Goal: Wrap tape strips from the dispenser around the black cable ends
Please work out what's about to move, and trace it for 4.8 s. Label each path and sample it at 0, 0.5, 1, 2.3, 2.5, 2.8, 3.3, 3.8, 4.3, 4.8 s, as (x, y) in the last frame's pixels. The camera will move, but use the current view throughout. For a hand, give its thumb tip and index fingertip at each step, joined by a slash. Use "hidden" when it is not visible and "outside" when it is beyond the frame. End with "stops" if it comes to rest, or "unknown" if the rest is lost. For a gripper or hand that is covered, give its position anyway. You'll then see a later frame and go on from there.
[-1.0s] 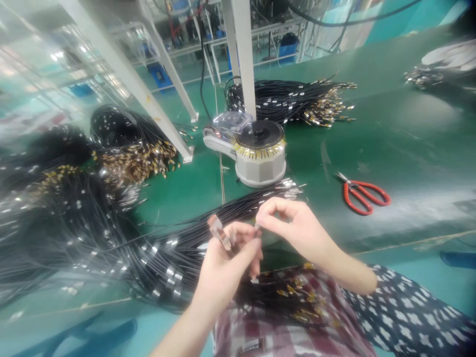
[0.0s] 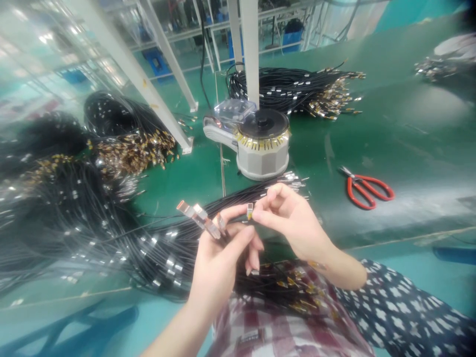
bunch of black cables with metal connectors: (216, 233) (218, 237) (213, 234) (212, 234) (214, 223) (223, 219) (214, 217) (178, 216) (198, 237) (196, 236)
yellow tape strip: (251, 214) (249, 214) (249, 212) (246, 219) (248, 225) (253, 215) hidden hidden hidden hidden
left hand: (253, 227)/(248, 211) (255, 227)/(248, 211) (251, 224)/(243, 222) (251, 228)/(248, 234) (248, 231)/(252, 242) (255, 226)/(259, 228) (243, 208)/(251, 224) (219, 199)/(223, 205) (244, 228)/(237, 231) (236, 234)/(234, 242)
right hand: (254, 214)/(271, 204) (252, 215)/(271, 207) (262, 206)/(269, 204) (245, 221)/(247, 219) (247, 228)/(253, 225) (262, 206)/(248, 214) (257, 222)/(257, 226) (248, 222)/(261, 231) (271, 297)/(269, 304) (291, 121)/(288, 134)

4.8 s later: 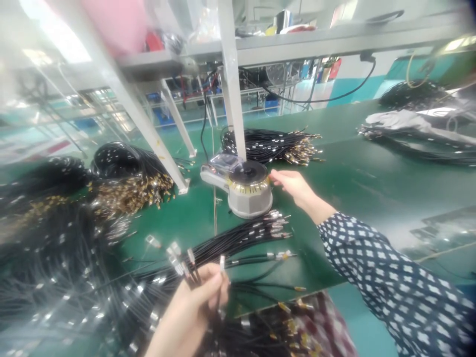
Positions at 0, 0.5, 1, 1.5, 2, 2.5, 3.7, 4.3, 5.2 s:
bunch of black cables with metal connectors: (190, 277) (191, 283) (195, 284) (198, 285) (200, 281) stops
yellow tape strip: hidden hidden (272, 179) (262, 181) (243, 265) (242, 272) (240, 273) stops
left hand: (227, 273)/(225, 283) (228, 279)/(229, 275) (236, 278)/(237, 275) (239, 275)/(238, 271) (243, 277)/(236, 266) (244, 279)/(238, 267) (245, 280)/(235, 287) (241, 278)/(234, 286) (244, 281)/(237, 286)
right hand: (271, 171)/(270, 180) (265, 174)/(269, 180) (273, 173)/(275, 176) (265, 182)/(268, 179) (242, 267)/(251, 273) (243, 275)/(250, 281) (245, 270)/(245, 273) (241, 268)/(246, 277) (239, 274)/(243, 277)

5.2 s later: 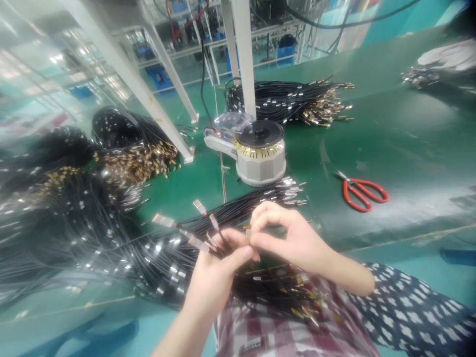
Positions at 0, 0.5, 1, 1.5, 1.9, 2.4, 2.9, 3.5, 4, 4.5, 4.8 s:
bunch of black cables with metal connectors: (212, 247) (217, 244) (204, 242) (219, 238) (221, 239) stops
yellow tape strip: (248, 237) (251, 222) (253, 208) (256, 211) (258, 214) (256, 217) (254, 216) (254, 216) (253, 220) (264, 215) (265, 221)
left hand: (255, 245)/(248, 250) (255, 248)/(256, 244) (239, 225)/(249, 228) (256, 233)/(248, 236) (258, 231)/(256, 239) (259, 234)/(256, 241) (258, 235)/(252, 241) stops
right hand: (249, 239)/(254, 242) (254, 218)/(249, 224) (253, 220)/(260, 225) (251, 244)/(262, 248) (261, 226)/(263, 234) (259, 227)/(264, 236) (260, 224)/(264, 229) (260, 227)/(260, 231) (260, 231)/(263, 238) (275, 215)/(277, 225) (266, 226)/(280, 217)

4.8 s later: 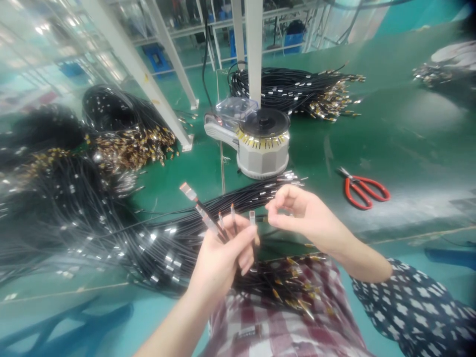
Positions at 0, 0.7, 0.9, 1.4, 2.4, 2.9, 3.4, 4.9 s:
yellow tape strip: (266, 214) (258, 225) (258, 224) (264, 219) (258, 227) (257, 227) (256, 228) (259, 225)
left hand: (258, 225)/(249, 233) (260, 229)/(254, 225) (260, 229)/(255, 225) (260, 228)/(254, 224) (264, 234)/(254, 228) (263, 229)/(254, 231) (265, 238)/(251, 230) (261, 235)/(258, 237)
right hand: (267, 219)/(282, 210) (261, 225)/(273, 214) (261, 224)/(273, 214) (268, 220)/(280, 215) (263, 228)/(274, 218) (265, 227)/(274, 223) (264, 225)/(275, 219) (262, 215)/(270, 207)

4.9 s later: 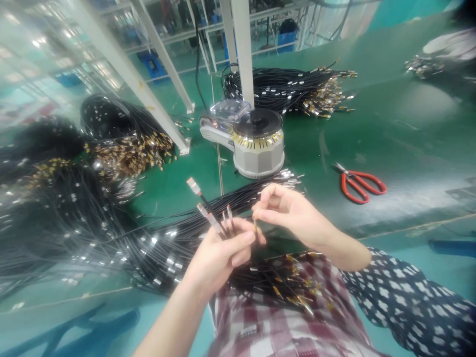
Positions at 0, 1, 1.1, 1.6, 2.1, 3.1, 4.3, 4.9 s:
red-handled pliers: (359, 183) (359, 183) (359, 183) (359, 183) (353, 189) (331, 244) (344, 180) (360, 182)
bunch of black cables with metal connectors: (222, 229) (227, 228) (229, 228) (229, 232) (244, 242) (250, 264) (224, 251) (221, 233)
left hand: (257, 233)/(255, 235) (263, 225)/(261, 226) (265, 225)/(261, 226) (262, 225)/(265, 229) (279, 235)/(283, 236) (273, 253)/(279, 265) (257, 235)/(261, 239) (255, 223)/(261, 233)
right hand: (257, 214)/(265, 206) (250, 208)/(254, 222) (250, 208)/(255, 223) (319, 177)/(317, 179) (353, 196)/(358, 190) (321, 242)/(349, 242) (331, 188)/(352, 190) (250, 212)/(257, 221)

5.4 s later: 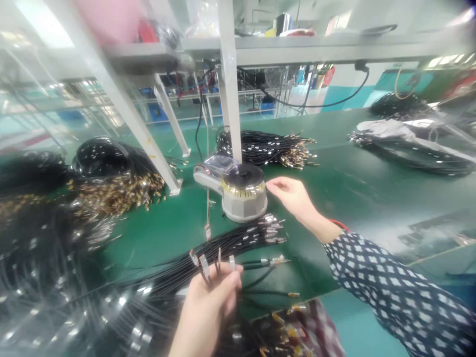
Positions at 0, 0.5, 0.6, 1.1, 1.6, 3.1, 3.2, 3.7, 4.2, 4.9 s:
bunch of black cables with metal connectors: (210, 273) (212, 272) (211, 273) (211, 275) (213, 278) (220, 284) (220, 285) (220, 286) (221, 284) (216, 281)
yellow tape strip: hidden hidden (261, 186) (261, 184) (258, 195) (247, 271) (245, 274) (244, 272) (244, 272) (244, 266)
left hand: (243, 271)/(238, 275) (244, 271)/(239, 275) (243, 273)/(240, 275) (244, 275)/(240, 278) (245, 276)/(242, 275) (250, 283)/(243, 272) (250, 282)/(243, 272) (250, 281)/(243, 271) (249, 282)/(243, 272) (243, 273)/(242, 272)
right hand: (263, 188)/(263, 191) (262, 183)/(265, 188) (260, 185)/(264, 189) (258, 189)/(265, 183) (253, 209)/(258, 196) (247, 276)/(253, 280) (248, 278)/(254, 282) (249, 279)/(254, 282) (247, 277)/(254, 281) (246, 273)/(252, 281)

